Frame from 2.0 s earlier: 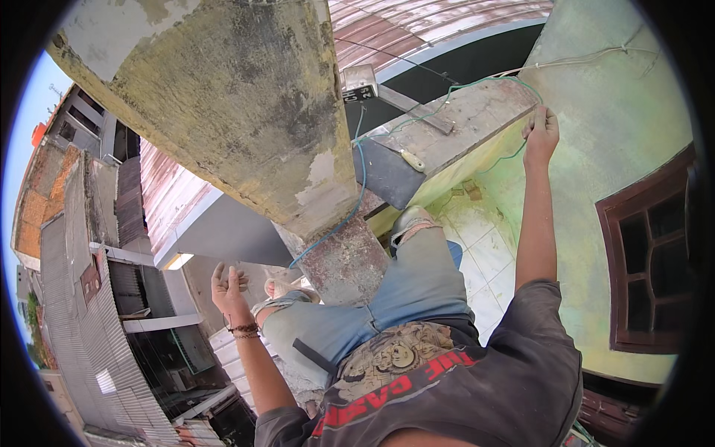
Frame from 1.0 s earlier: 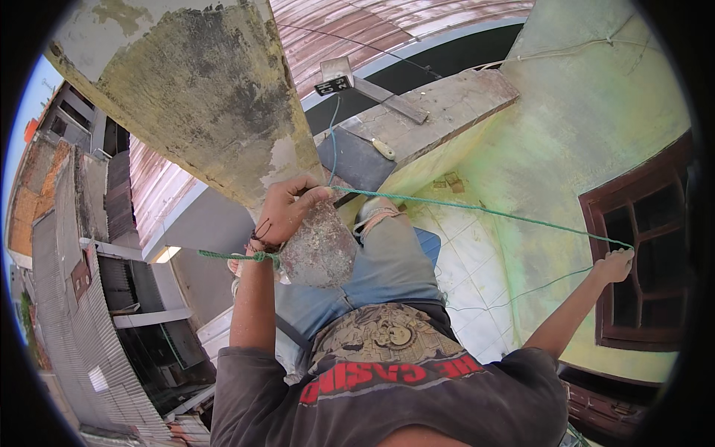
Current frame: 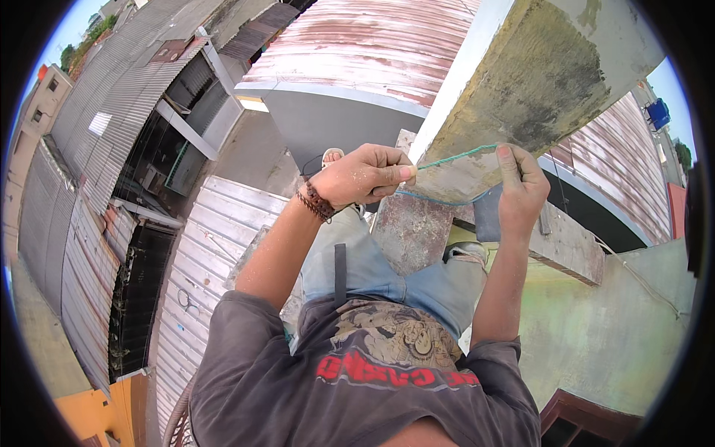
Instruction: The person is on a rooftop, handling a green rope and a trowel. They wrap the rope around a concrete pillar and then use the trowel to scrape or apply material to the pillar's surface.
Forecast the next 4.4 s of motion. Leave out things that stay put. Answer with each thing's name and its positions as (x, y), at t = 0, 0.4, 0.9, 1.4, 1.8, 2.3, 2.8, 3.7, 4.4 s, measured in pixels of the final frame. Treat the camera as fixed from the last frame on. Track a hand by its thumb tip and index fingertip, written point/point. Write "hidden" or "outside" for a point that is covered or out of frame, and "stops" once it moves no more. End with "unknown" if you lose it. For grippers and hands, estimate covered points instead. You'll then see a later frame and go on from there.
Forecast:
green rope: (447, 160) (468, 203) (431, 180) (441, 175) (404, 167) (357, 201) (407, 229) (446, 191) (424, 187)
left hand: (416, 167)/(407, 187) (433, 227)/(425, 240) (400, 205)/(409, 208) (431, 173)/(441, 170) (393, 154)/(409, 181) (289, 129)/(310, 144) (399, 242)/(407, 212) (450, 204)/(449, 178) (425, 197)/(418, 205)
right hand: (503, 147)/(499, 148) (530, 171)/(524, 169) (480, 164)/(474, 165) (445, 185)/(447, 178) (419, 186)/(427, 160) (376, 228)/(375, 222) (425, 232)/(428, 230) (463, 169)/(450, 167) (481, 145)/(529, 126)

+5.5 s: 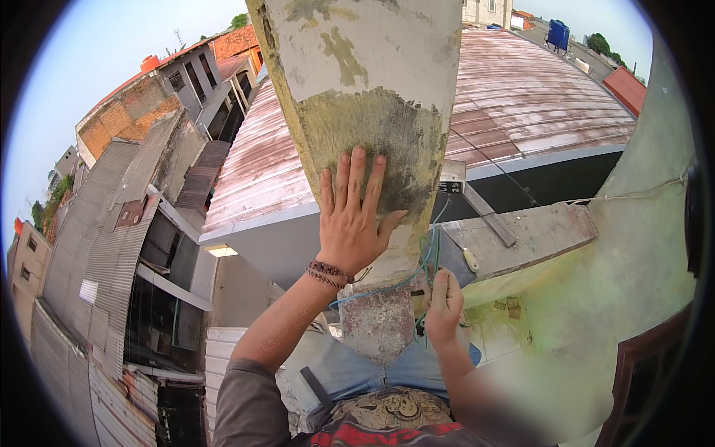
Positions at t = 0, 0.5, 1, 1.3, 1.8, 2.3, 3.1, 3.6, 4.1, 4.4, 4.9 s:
green rope: (431, 268) (451, 254) (460, 289) (470, 283) (394, 296) (364, 309) (347, 298) (337, 293) (337, 306) (354, 329) (379, 328)
left hand: (406, 223)/(379, 162) (402, 231)/(386, 150) (392, 144)/(368, 193) (392, 166)/(370, 202) (355, 329)/(360, 330) (347, 293)/(363, 295) (339, 277)/(358, 285) (320, 271)/(338, 276) (291, 271)/(308, 274) (328, 307)/(315, 293) (366, 335)/(365, 332)
right hand: (440, 276)/(426, 271) (461, 254)/(447, 255) (467, 278)/(455, 280) (475, 270)/(461, 272) (404, 304)/(402, 295) (389, 277)/(394, 287) (427, 224)/(421, 227) (368, 303)/(368, 290) (367, 324)/(367, 324) (371, 340)/(374, 341) (404, 323)/(403, 317)

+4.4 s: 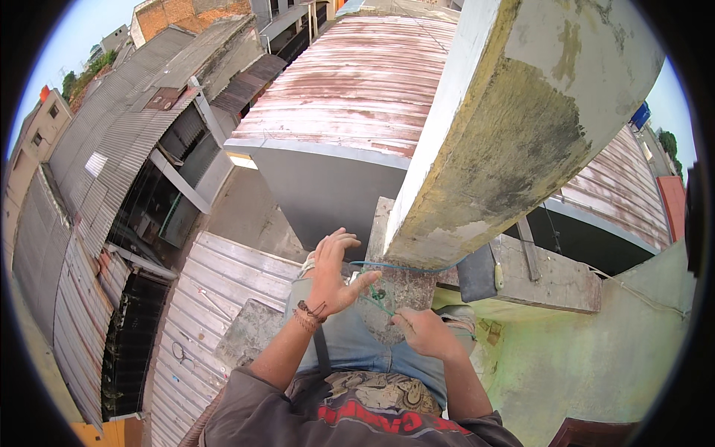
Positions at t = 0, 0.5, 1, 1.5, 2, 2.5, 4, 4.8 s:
green rope: (381, 302) (410, 311) (447, 294) (467, 302) (403, 262) (269, 225) (284, 240) (377, 254)
left hand: (372, 272)/(360, 251) (393, 313)/(393, 309) (442, 307)/(444, 300) (459, 310)/(462, 314) (403, 257)/(410, 272) (274, 224)/(284, 236) (303, 238)/(299, 250) (383, 288)/(379, 260)
right hand: (395, 320)/(395, 320) (440, 315)/(438, 308) (468, 268)/(459, 273) (516, 244)/(495, 246) (440, 281)/(419, 258) (388, 312)/(390, 312) (379, 267)/(386, 263) (398, 196)/(382, 188)

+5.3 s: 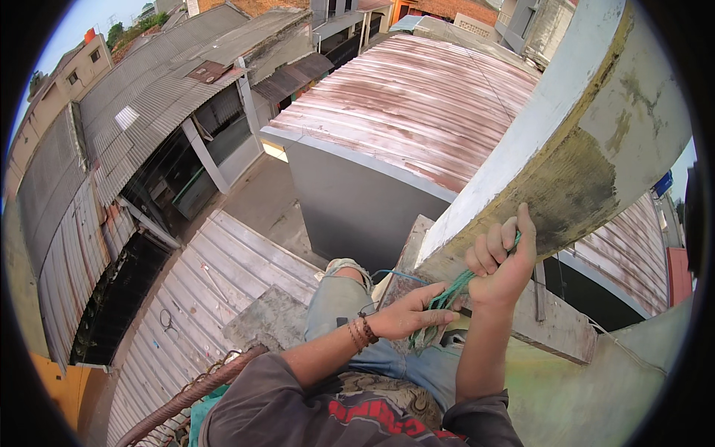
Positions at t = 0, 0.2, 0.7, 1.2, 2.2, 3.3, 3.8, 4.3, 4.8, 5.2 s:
green rope: (455, 288) (461, 282) (474, 285) (451, 249) (402, 247) (470, 290) (456, 293) (435, 279) (420, 306) (451, 293)
left hand: (453, 315)/(459, 304) (459, 315)/(460, 301) (482, 303)/(479, 304) (444, 255)/(432, 281) (417, 280)/(427, 263) (464, 303)/(465, 298) (468, 292)/(474, 284) (432, 207)/(436, 230) (443, 307)/(453, 262) (438, 298)/(437, 284)
right hand: (527, 209)/(511, 239) (526, 205)/(512, 221) (547, 209)/(539, 191) (489, 284)/(484, 265) (426, 285)/(418, 290) (472, 297)/(487, 276) (463, 260)/(475, 228) (422, 306)/(420, 289) (425, 320)/(426, 313) (465, 308)/(468, 299)

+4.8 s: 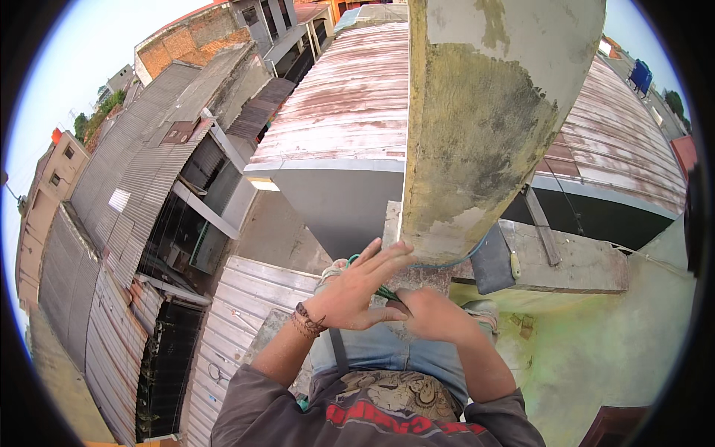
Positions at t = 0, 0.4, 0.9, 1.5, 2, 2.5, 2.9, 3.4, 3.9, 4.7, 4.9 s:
green rope: (385, 293) (404, 273) (427, 237) (441, 289) (338, 219) (363, 264) (416, 235) (443, 236) (440, 248) (401, 229) (432, 268)
left hand: (399, 290)/(393, 241) (394, 281)/(390, 267) (417, 272)/(415, 252) (456, 271)/(459, 270) (300, 186)/(331, 200) (330, 238)/(355, 251) (406, 307)/(405, 272) (447, 254)/(443, 242) (447, 249)/(450, 251) (339, 196)/(345, 180) (427, 279)/(441, 244)
right hand: (392, 306)/(397, 299) (418, 286)/(426, 275) (395, 225)/(412, 210) (518, 209)/(481, 238) (358, 273)/(367, 262) (393, 279)/(408, 279) (437, 262)/(448, 257) (475, 250)/(474, 214) (485, 157)/(458, 192) (409, 265)/(416, 264) (437, 281)/(446, 273)

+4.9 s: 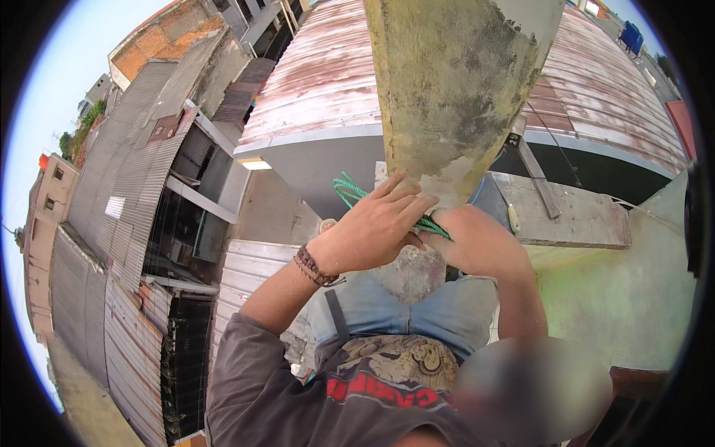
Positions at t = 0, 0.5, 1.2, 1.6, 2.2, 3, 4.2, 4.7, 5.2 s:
green rope: (419, 220) (444, 190) (419, 182) (372, 163) (395, 232) (422, 188) (391, 221) (402, 248) (427, 207)
left hand: (415, 233)/(425, 193) (434, 209)/(425, 200) (429, 194)/(434, 186) (379, 165)/(393, 176) (379, 241)/(361, 200) (432, 220)/(427, 187) (331, 192)/(292, 166) (374, 253)/(377, 245) (419, 236)/(425, 214)
right hand: (426, 234)/(435, 225) (458, 192)/(469, 163) (420, 160)/(428, 130) (386, 236)/(390, 217) (402, 261)/(414, 258) (410, 186)/(428, 160) (393, 249)/(412, 245) (409, 269)/(430, 256) (403, 180)/(431, 153)

